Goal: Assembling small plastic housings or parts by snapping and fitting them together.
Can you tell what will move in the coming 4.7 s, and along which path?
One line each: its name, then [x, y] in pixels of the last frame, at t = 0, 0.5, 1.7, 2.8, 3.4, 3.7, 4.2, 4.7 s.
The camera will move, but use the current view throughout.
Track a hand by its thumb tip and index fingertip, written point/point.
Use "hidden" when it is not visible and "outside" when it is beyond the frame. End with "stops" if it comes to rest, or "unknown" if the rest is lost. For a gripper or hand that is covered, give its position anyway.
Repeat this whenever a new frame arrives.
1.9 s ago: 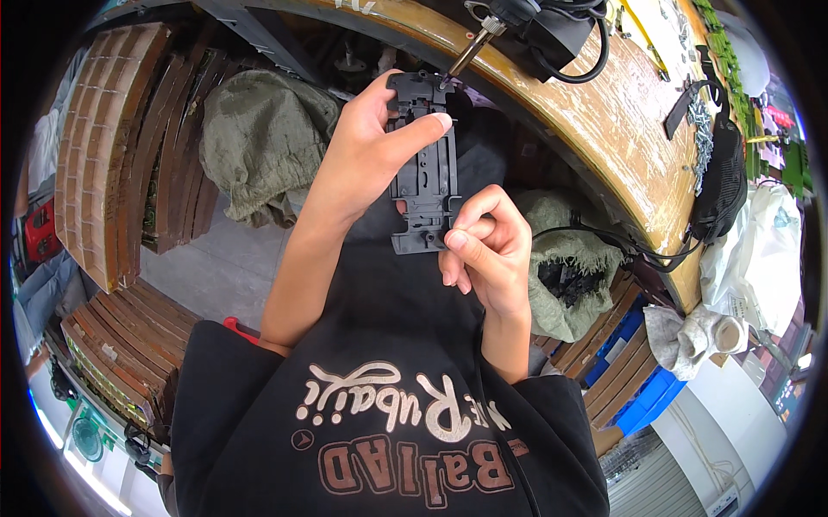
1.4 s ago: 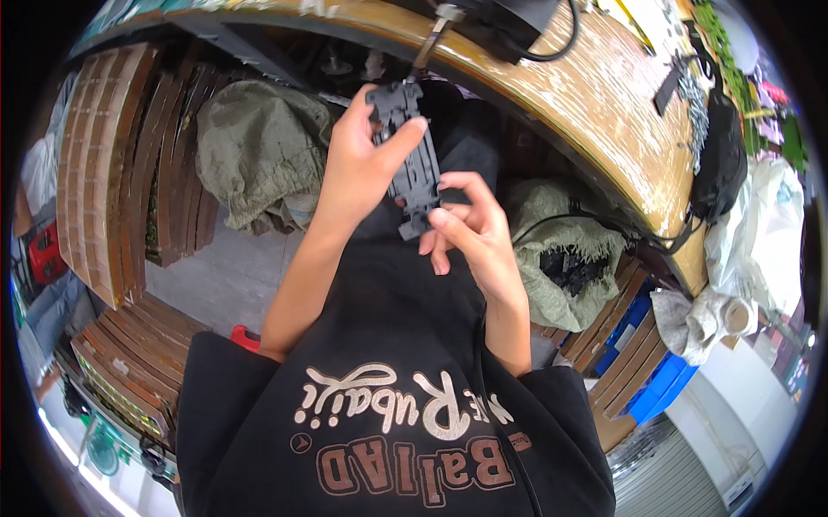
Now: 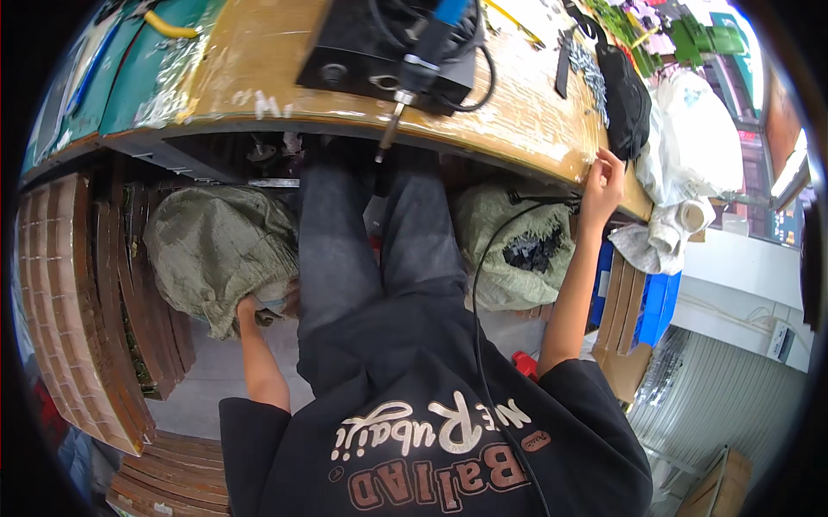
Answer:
black plastic toy car chassis: hidden hidden hidden [419, 254] [467, 274] [454, 282] [463, 281] [464, 279]
small silver insert: hidden hidden hidden hidden hidden [494, 266] [477, 270] [478, 265]
left hand: [247, 289]/[242, 287] [256, 269]/[253, 266] [247, 262]/[244, 261] [411, 277]/[403, 249] [463, 272]/[448, 243] [467, 280]/[454, 271] [478, 290]/[468, 276] [475, 289]/[468, 273]
right hand: [601, 164]/[603, 157] [602, 155]/[595, 148] [596, 157]/[589, 152] [593, 125]/[593, 122] [580, 158]/[580, 152] [499, 266]/[504, 256] [483, 273]/[486, 263] [480, 268]/[486, 259]

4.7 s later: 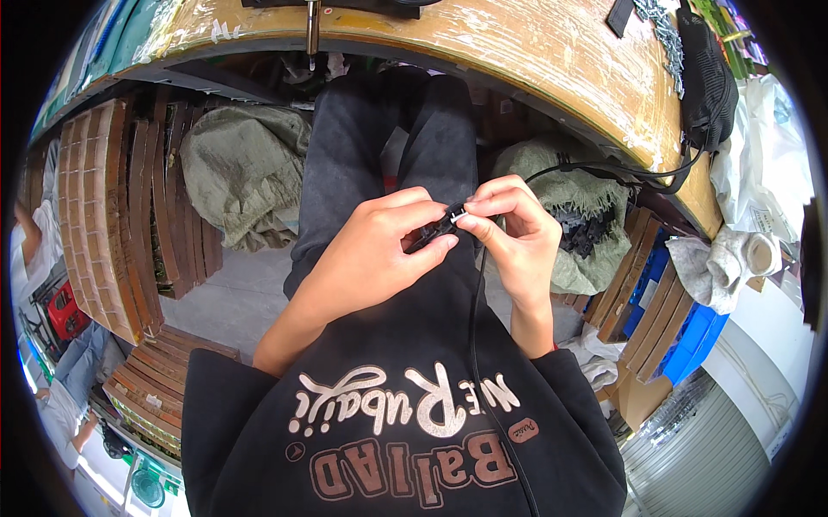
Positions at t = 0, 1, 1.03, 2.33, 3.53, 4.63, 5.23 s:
black plastic toy car chassis: [435, 230] [353, 279] [350, 274] [344, 145] [339, 140] [424, 185] hidden
left hand: [445, 245]/[443, 224] [384, 242]/[426, 239] [376, 237]/[422, 233] [330, 91]/[324, 76] [329, 86]/[322, 68] [420, 152]/[415, 142] [295, 185]/[301, 188]
right hand: [460, 221]/[471, 211] [419, 253]/[415, 238] [415, 246]/[410, 232] [365, 205]/[368, 157] [357, 200]/[358, 155] [424, 232]/[431, 209] [584, 239]/[592, 245]

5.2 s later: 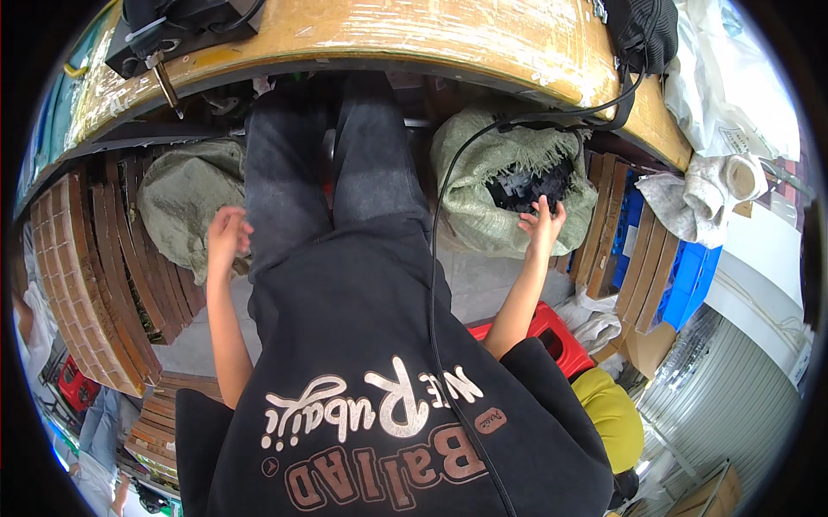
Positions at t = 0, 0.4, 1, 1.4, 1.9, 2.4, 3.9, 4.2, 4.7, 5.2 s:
black plastic toy car chassis: hidden hidden hidden hidden hidden hidden [341, 230] [356, 229] [339, 220] [294, 229]
small silver insert: hidden hidden hidden hidden hidden hidden hidden hidden [498, 102] [398, 183]
left hand: [238, 213]/[245, 213] [240, 271]/[243, 275] [247, 215]/[244, 216] [267, 202]/[273, 203] [274, 190]/[278, 193] [244, 220]/[246, 221] [346, 206]/[347, 196] [332, 205]/[343, 185] [308, 221]/[305, 200] [270, 262]/[234, 205]
right hand: [542, 198]/[554, 202] [583, 135]/[591, 126] [585, 60]/[574, 49] [585, 61]/[572, 53] [591, 64]/[573, 55] [578, 65]/[564, 56] [586, 6]/[590, 6] outside [510, 106]/[521, 92] [399, 196]/[417, 177]

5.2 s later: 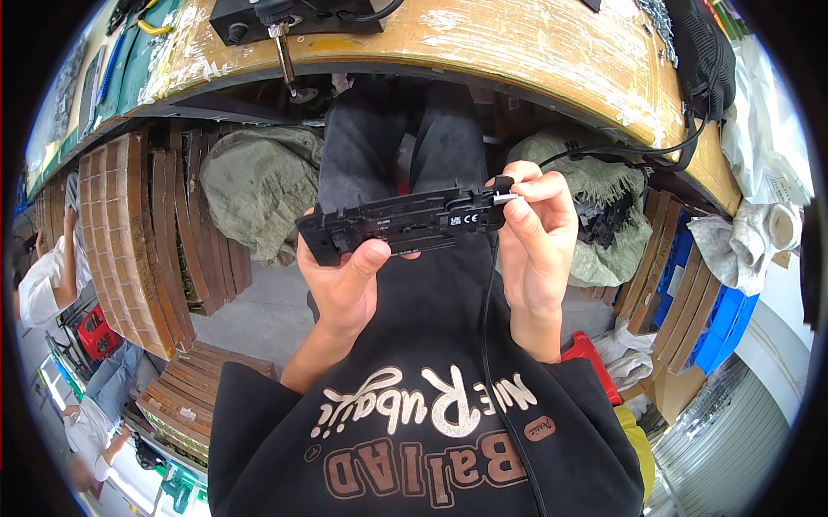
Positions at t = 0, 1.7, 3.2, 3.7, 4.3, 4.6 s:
black plastic toy car chassis: [404, 224] [400, 261] [414, 288] [352, 266] [336, 174] [330, 168]
small silver insert: [505, 198] [484, 212] [510, 212] hidden hidden hidden
left hand: [375, 250]/[341, 191] [387, 300]/[342, 275] [396, 258]/[405, 232] [366, 221]/[412, 211] [327, 137]/[318, 125] [323, 129]/[315, 114]
right hand: [504, 209]/[521, 195] [481, 221]/[477, 190] [502, 223]/[493, 196] [411, 210]/[400, 192] [363, 226]/[355, 177] [360, 219]/[353, 170]

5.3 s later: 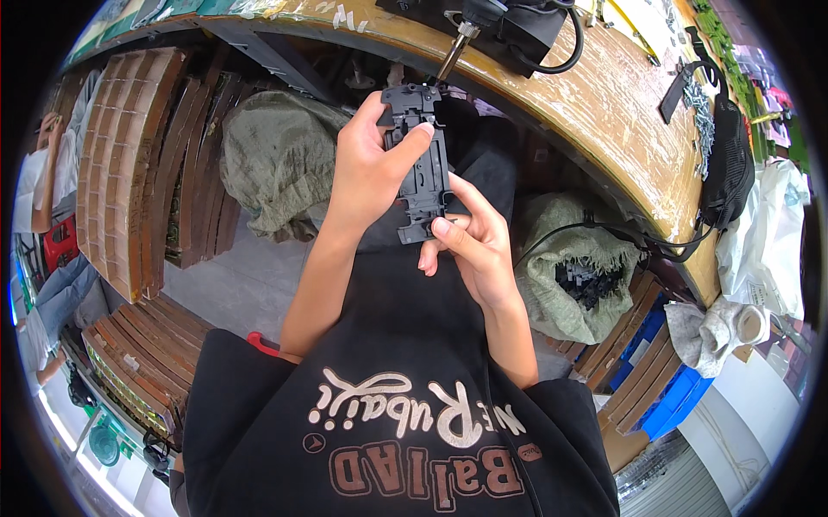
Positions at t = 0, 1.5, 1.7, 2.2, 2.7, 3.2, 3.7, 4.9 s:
black plastic toy car chassis: [419, 164] [594, 284] hidden hidden hidden hidden hidden hidden
left hand: [430, 128]/[422, 110] [471, 242]/[464, 229] [440, 225]/[434, 215] [313, 239]/[315, 244] [309, 190]/[297, 188] [308, 166]/[302, 162] [322, 182]/[316, 180] [324, 167]/[320, 166]
right hand: [437, 222]/[433, 175] [582, 289]/[580, 287] [584, 286]/[593, 290] [589, 261]/[614, 268] [658, 262]/[675, 249] [700, 164]/[710, 158] [698, 145]/[700, 137] [690, 149]/[689, 133]

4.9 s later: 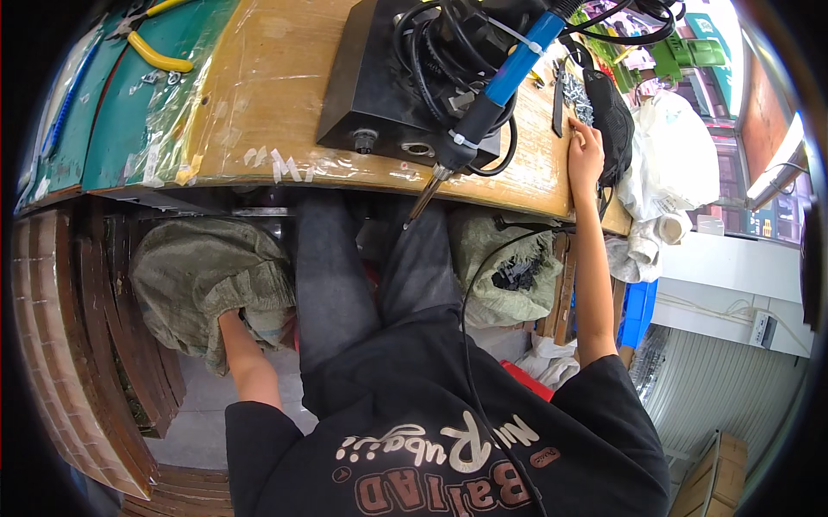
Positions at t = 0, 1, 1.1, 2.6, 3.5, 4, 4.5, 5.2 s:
black plastic toy car chassis: hidden hidden hidden [232, 374] [468, 321] [478, 344] [466, 348] [445, 369]
small silver insert: hidden hidden hidden hidden [506, 293] [511, 308] [499, 311] hidden
left hand: [239, 275]/[234, 274] [245, 259]/[243, 261] [243, 257]/[241, 260] [229, 378]/[219, 368] [451, 350]/[433, 337] [460, 372]/[448, 364] [444, 372]/[442, 367] [445, 328]/[456, 329]
right hand: [578, 136]/[573, 122] [584, 138]/[584, 127] [584, 137]/[585, 128] [591, 127]/[591, 119] [505, 298]/[508, 288] [511, 311]/[517, 301] [501, 312]/[509, 305] [480, 324]/[473, 321]

